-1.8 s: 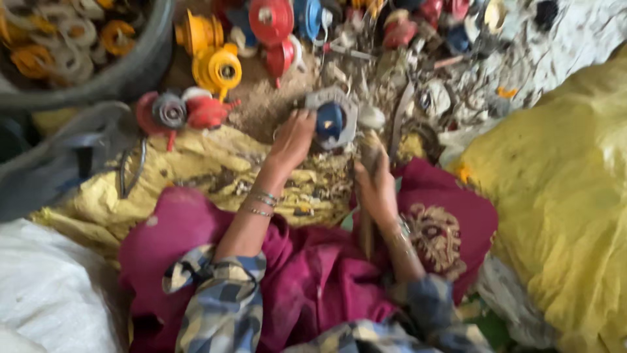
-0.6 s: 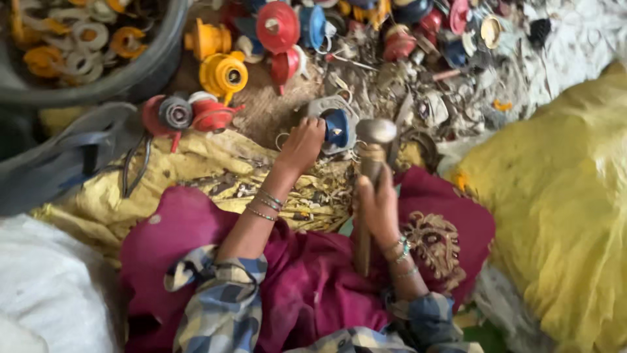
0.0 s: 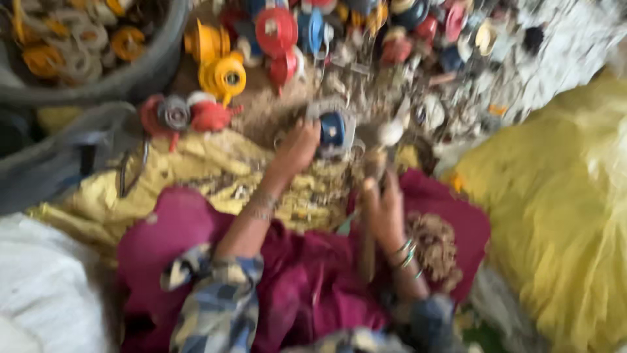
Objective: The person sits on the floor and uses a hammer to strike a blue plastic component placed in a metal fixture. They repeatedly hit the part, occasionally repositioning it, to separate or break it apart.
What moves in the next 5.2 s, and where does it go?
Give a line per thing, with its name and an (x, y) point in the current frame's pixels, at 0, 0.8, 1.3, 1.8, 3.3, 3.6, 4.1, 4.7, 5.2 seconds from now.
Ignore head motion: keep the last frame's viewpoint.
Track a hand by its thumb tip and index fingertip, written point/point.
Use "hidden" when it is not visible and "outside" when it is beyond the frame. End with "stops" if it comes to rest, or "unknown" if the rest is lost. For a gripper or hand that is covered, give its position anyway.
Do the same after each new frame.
wooden-handled hammer: (374, 176) (480, 180) (402, 171) (375, 191) (356, 211) (356, 209) (359, 208) (357, 215) (365, 187)
blue gas regulator: (331, 129) (331, 130) (330, 129) (317, 114) (328, 147) (328, 146) (314, 144) (319, 143) (328, 144)
left hand: (314, 133)/(318, 125) (312, 133)/(314, 129) (313, 132)/(315, 127) (299, 120)/(298, 116) (330, 166)/(316, 149) (332, 163)/(324, 163) (299, 162)/(298, 149) (305, 157)/(302, 155) (314, 153)/(312, 156)
right hand: (367, 183)/(374, 164) (448, 213)/(452, 186) (395, 192)/(395, 182) (367, 174)/(371, 162) (352, 195)/(344, 199) (353, 196)/(347, 199) (355, 194)/(349, 195) (347, 203)/(342, 204) (353, 198)/(371, 177)

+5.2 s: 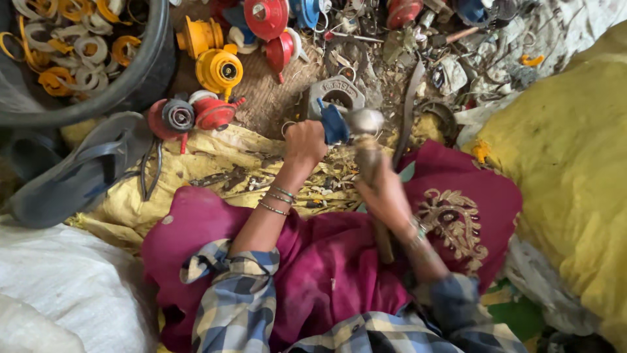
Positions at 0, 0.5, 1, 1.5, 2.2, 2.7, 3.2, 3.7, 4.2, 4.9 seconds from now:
wooden-handled hammer: (370, 167) (412, 163) (461, 163) (451, 160) (387, 155) (376, 188) (370, 192) stops
blue gas regulator: (332, 124) (333, 121) (330, 119) (331, 118) (327, 120) (305, 135) (302, 149) (301, 146) (333, 124) (331, 124)
left hand: (319, 136)/(317, 138) (315, 135)/(315, 135) (313, 132)/(314, 134) (314, 131)/(314, 133) (307, 130)/(310, 130) (282, 133)/(285, 127) (294, 130)/(300, 119) (310, 127)/(304, 121) (318, 127)/(315, 121) (331, 139)/(315, 119)
right hand: (360, 179)/(377, 155) (379, 174)/(392, 155) (411, 183)/(441, 161) (407, 185)/(435, 160) (376, 169)/(384, 151) (370, 174)/(364, 177) stops

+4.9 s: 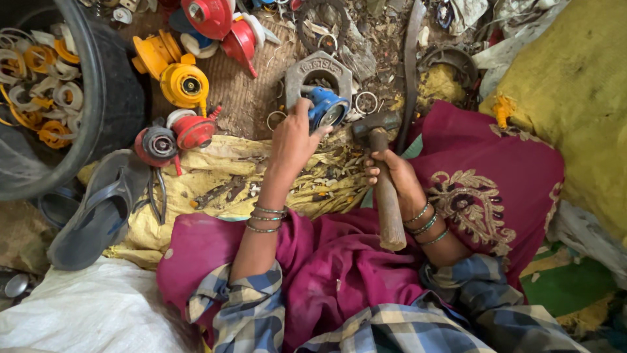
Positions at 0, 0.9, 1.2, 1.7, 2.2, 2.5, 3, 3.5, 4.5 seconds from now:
wooden-handled hammer: (383, 172) (383, 166) (381, 166) (377, 166) (373, 147) (396, 142) (403, 136) (386, 142) (390, 142)
blue gas regulator: (326, 109) (325, 103) (305, 83) (319, 100) (322, 99) (326, 95) (325, 89) stops
left hand: (330, 126)/(308, 107) (331, 113)/(308, 126) (312, 102)/(294, 100) (313, 122)/(297, 117) (319, 119)/(303, 115) (322, 118)/(306, 114) (320, 114)/(307, 111) (318, 115)/(304, 111) (316, 113)/(304, 104)
right hand: (376, 154)/(373, 155) (377, 150)/(372, 151) (379, 147)/(370, 150) (367, 155)/(365, 154) (361, 172)/(378, 145) (376, 176)/(393, 145) (384, 173)/(406, 138) (374, 173)/(395, 138) (375, 162)/(392, 131)

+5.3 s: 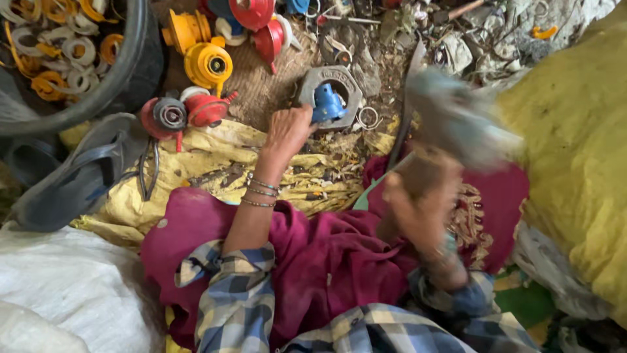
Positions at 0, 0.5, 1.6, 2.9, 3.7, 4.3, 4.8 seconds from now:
wooden-handled hammer: (439, 155) (456, 150) (430, 161) (429, 157) (420, 156) (383, 156) (369, 161)
blue gas regulator: (327, 104) (327, 105) (325, 109) (329, 109) (327, 118) (331, 113) (330, 107)
left hand: (317, 125)/(305, 120) (314, 126)/(303, 119) (311, 130)/(301, 122) (317, 131)/(306, 126) (322, 140)/(307, 137) (324, 131)/(312, 124) (317, 125)/(314, 131)
right hand: (384, 176)/(410, 151) (397, 182)/(428, 159) (393, 188)/(424, 159) (391, 189)/(415, 163) (387, 183)/(411, 162) (369, 178)/(390, 146) (362, 178)/(379, 150)

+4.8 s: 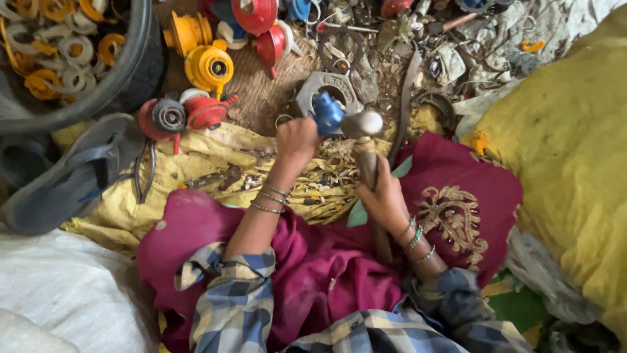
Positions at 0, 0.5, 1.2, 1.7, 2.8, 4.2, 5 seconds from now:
wooden-handled hammer: (367, 167) (406, 167) (369, 180) (363, 185) (373, 191) stops
blue gas regulator: (327, 113) (326, 115) (310, 108) (312, 111) (352, 132) (346, 135) (324, 112)
left hand: (314, 130)/(312, 136) (317, 138)/(305, 134) (314, 126)/(292, 118) (305, 113)/(295, 123) (339, 130)/(321, 139) (344, 135)/(331, 93) (323, 129)/(316, 96)
right hand: (360, 183)/(377, 155) (368, 180)/(384, 158) (363, 179)/(363, 169) (355, 176)/(356, 169) (380, 116)/(352, 115) (387, 114)/(349, 110) (357, 119)/(346, 103)

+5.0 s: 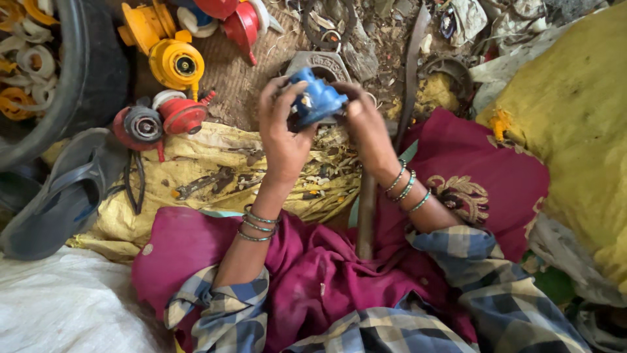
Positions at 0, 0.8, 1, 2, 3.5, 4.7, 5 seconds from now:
wooden-handled hammer: (366, 196) (366, 196) (366, 196) (366, 196) (375, 164) (368, 148) (430, 149)
blue gas regulator: (315, 98) (351, 82) (327, 90) (314, 80) (329, 83) (324, 79) (323, 80)
left hand: (316, 117)/(301, 84) (298, 85)/(287, 53) (324, 98)/(307, 62) (311, 81)/(296, 67) (321, 99)/(308, 77) (316, 101)/(309, 94) (325, 103)/(308, 97)
right hand: (352, 106)/(341, 83) (360, 93)/(365, 61) (332, 108)/(351, 65) (341, 110)/(350, 80) (369, 159)/(379, 135) (367, 143)/(387, 107) (405, 143)/(452, 107)

